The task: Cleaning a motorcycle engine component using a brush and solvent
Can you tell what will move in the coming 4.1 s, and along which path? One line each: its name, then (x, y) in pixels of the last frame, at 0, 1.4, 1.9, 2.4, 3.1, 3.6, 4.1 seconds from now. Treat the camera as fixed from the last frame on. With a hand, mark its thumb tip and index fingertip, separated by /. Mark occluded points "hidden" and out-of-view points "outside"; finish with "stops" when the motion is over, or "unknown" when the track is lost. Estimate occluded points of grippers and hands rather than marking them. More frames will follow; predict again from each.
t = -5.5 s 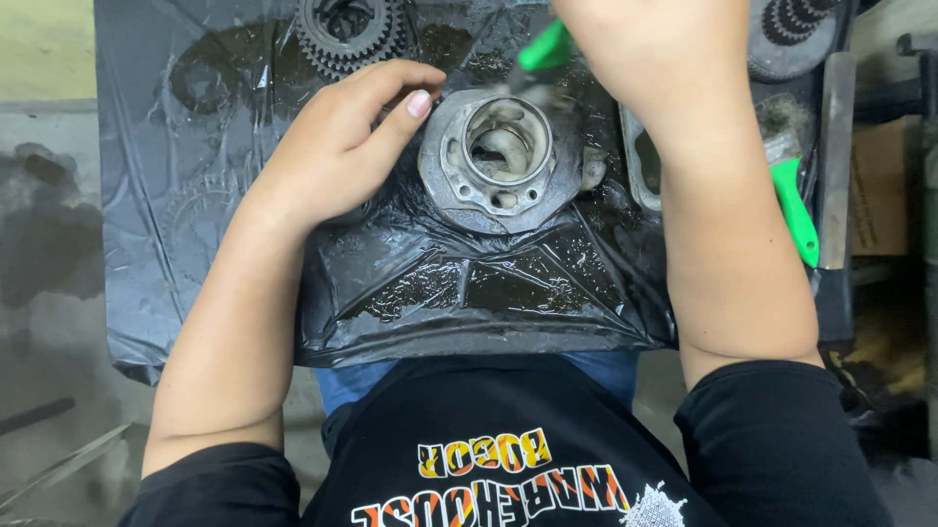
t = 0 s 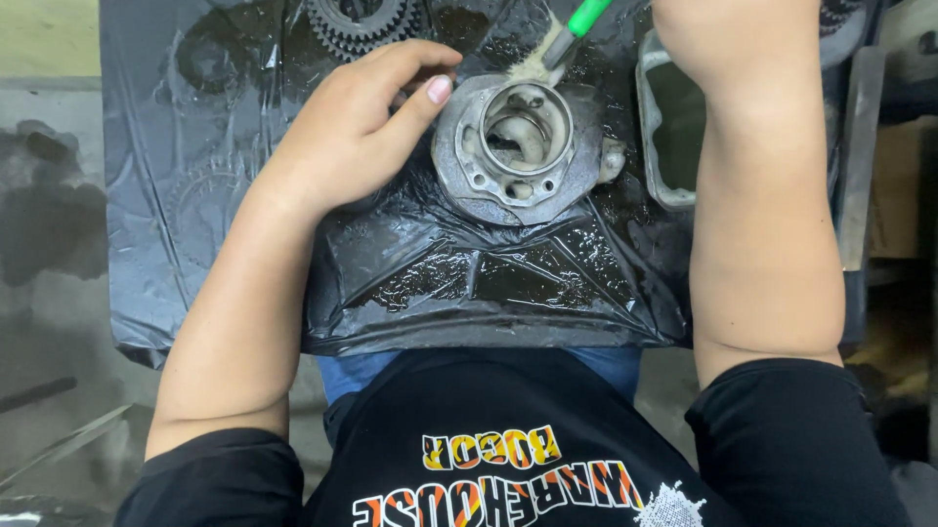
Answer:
green-handled paintbrush with pale bristles: hidden hidden (493, 91) (485, 108) (528, 58) (559, 22) (566, 20)

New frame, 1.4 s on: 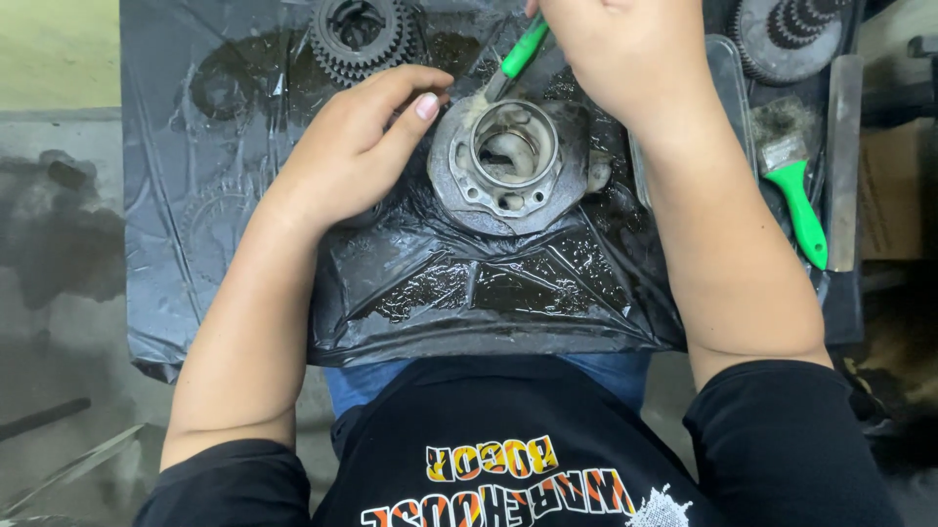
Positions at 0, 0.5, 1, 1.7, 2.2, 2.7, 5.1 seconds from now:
green-handled paintbrush with pale bristles: hidden (475, 110) (469, 127) (508, 79) (535, 45) (543, 43) hidden

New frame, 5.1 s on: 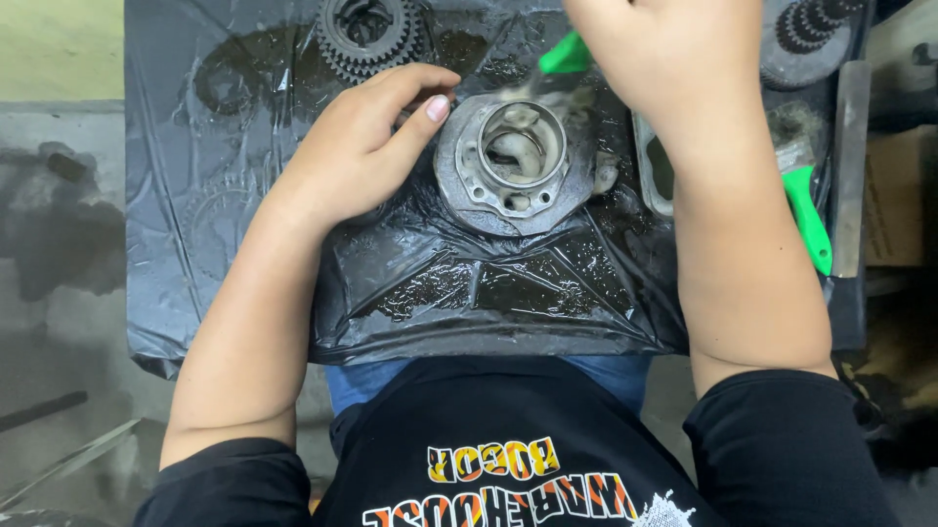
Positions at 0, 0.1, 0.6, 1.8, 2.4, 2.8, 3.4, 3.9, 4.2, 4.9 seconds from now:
green-handled paintbrush with pale bristles: hidden (550, 48) (593, 34) (601, 19) (589, 15) (601, 2) outside outside (533, 41) (606, 21)
left hand: (441, 108)/(455, 84) (443, 107)/(456, 83) (443, 108)/(456, 84) (445, 112)/(455, 84) (446, 110)/(459, 84) (448, 105)/(458, 80) (441, 103)/(459, 74) (444, 99)/(465, 72) (434, 90)/(463, 72) (427, 95)/(461, 76)

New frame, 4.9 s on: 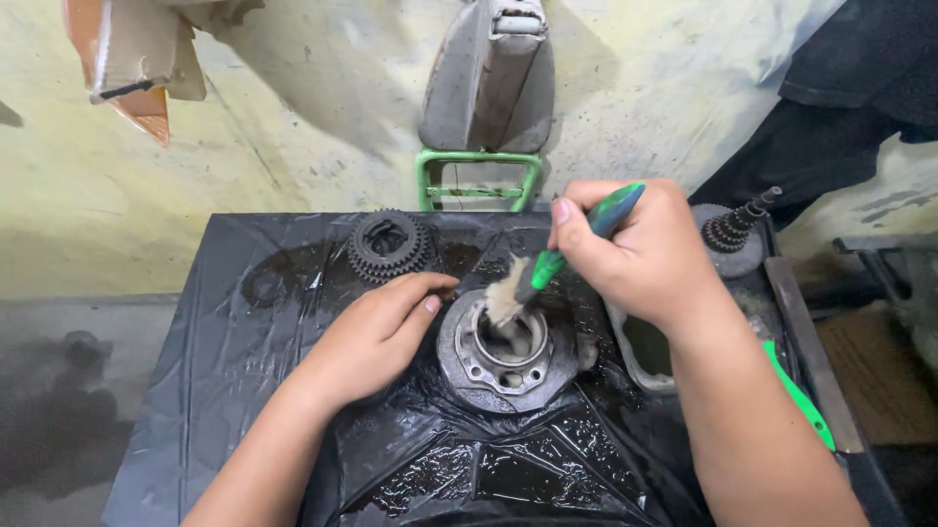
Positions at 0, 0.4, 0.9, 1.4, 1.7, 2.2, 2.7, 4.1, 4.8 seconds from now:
green-handled paintbrush with pale bristles: (560, 255) (589, 233) (558, 243) (536, 248) (556, 245) (515, 261) (476, 325) (629, 319) (630, 292)
right hand: (555, 201)/(574, 255) (587, 175)/(612, 235) (542, 187)/(560, 235) (523, 198)/(531, 243) (552, 191)/(562, 235) (509, 212)/(521, 241) (451, 306)/(477, 323) (633, 268)/(620, 307) (646, 257)/(627, 288)

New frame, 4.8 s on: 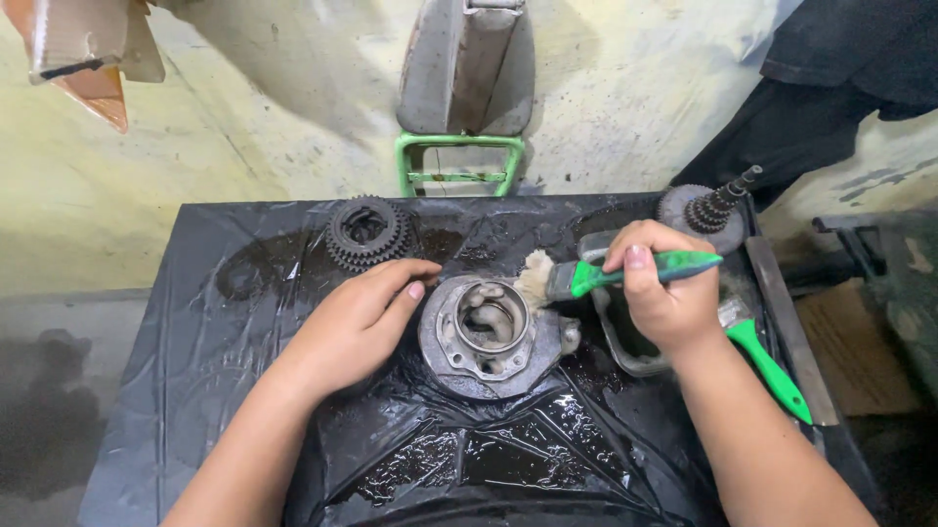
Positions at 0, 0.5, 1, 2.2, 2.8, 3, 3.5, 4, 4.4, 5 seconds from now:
green-handled paintbrush with pale bristles: (611, 274) (650, 308) (621, 301) (620, 309) (618, 318) (622, 322) (628, 316) (622, 324) (626, 328) (581, 387)
right hand: (627, 238)/(609, 270) (673, 270)/(651, 305) (606, 276)/(612, 293) (623, 275)/(611, 306) (610, 293)/(607, 321) (615, 290)/(603, 324) (623, 274)/(608, 311) (615, 288)/(602, 322) (617, 300)/(612, 335) (567, 370)/(560, 390)

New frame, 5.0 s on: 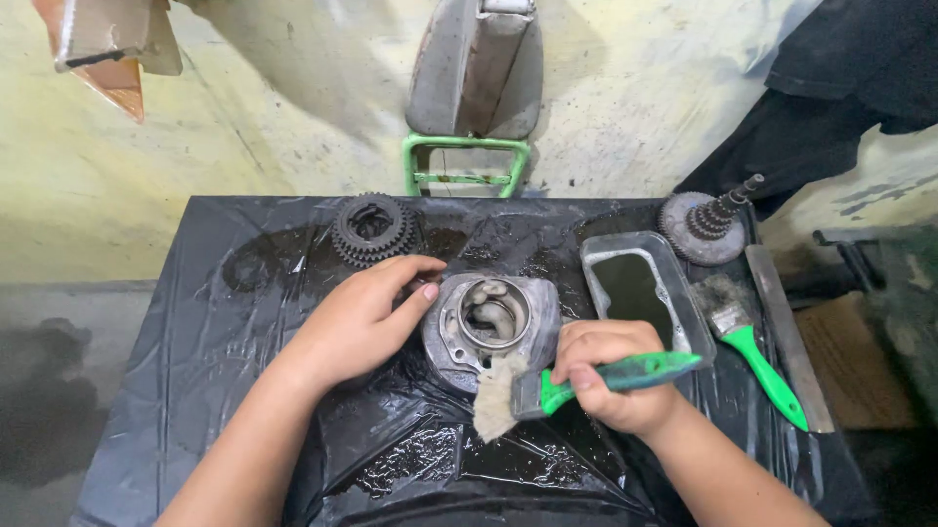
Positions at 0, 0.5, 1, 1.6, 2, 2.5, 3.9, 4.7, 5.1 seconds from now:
green-handled paintbrush with pale bristles: (580, 384) (569, 392) (558, 422) (522, 414) (550, 412) (573, 412) (621, 352) (627, 287) (618, 326)
right hand: (568, 366)/(559, 387) (555, 389)/(545, 390) (538, 423)/(536, 414) (490, 445)/(496, 409) (526, 422)/(526, 401) (563, 390)/(552, 403) (625, 319)/(593, 342) (636, 262)/(613, 277) (624, 295)/(603, 321)

